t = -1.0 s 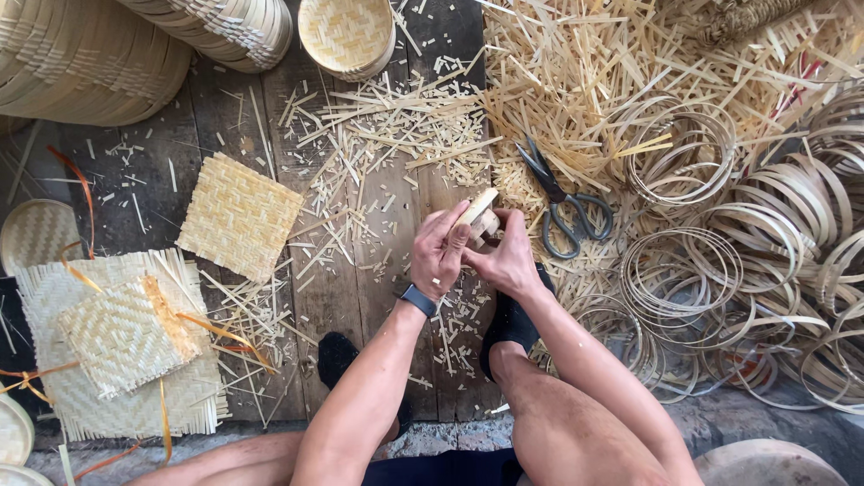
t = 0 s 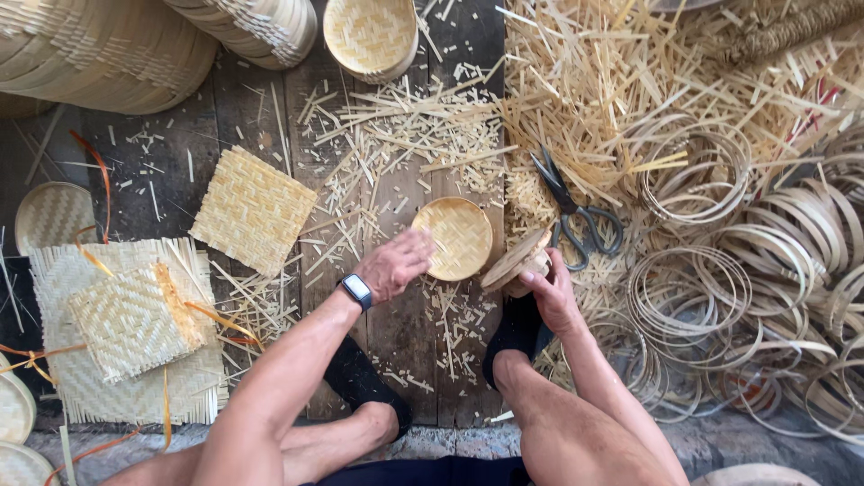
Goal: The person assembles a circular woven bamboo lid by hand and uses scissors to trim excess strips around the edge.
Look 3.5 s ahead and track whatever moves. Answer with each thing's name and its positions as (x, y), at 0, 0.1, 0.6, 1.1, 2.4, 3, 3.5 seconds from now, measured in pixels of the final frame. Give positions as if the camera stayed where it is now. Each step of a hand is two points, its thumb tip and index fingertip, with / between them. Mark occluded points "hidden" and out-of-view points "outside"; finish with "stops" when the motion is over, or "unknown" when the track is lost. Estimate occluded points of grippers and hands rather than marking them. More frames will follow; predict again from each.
round woven bamboo lid: (452, 239) (454, 225) (364, 13) (361, 37) stops
round wooden mold: (518, 261) (519, 260) (521, 262) (498, 248) (448, 233) hidden hidden
square yellow woven bamboo mat: (254, 213) (254, 213) (254, 213) (254, 213) (254, 167) (456, 238) (456, 234)
left hand: (416, 257)/(430, 258) (424, 239)/(432, 240) (372, 66)/(380, 64) (463, 199)/(458, 212) (273, 216)/(279, 209) (421, 245)/(409, 237) (420, 251)/(410, 253)
right hand: (529, 277)/(534, 251) (531, 275)/(535, 250) (538, 274)/(540, 242) (526, 253)/(504, 234) (508, 237)/(497, 238) (483, 246)/(495, 237) (458, 277)/(455, 243)

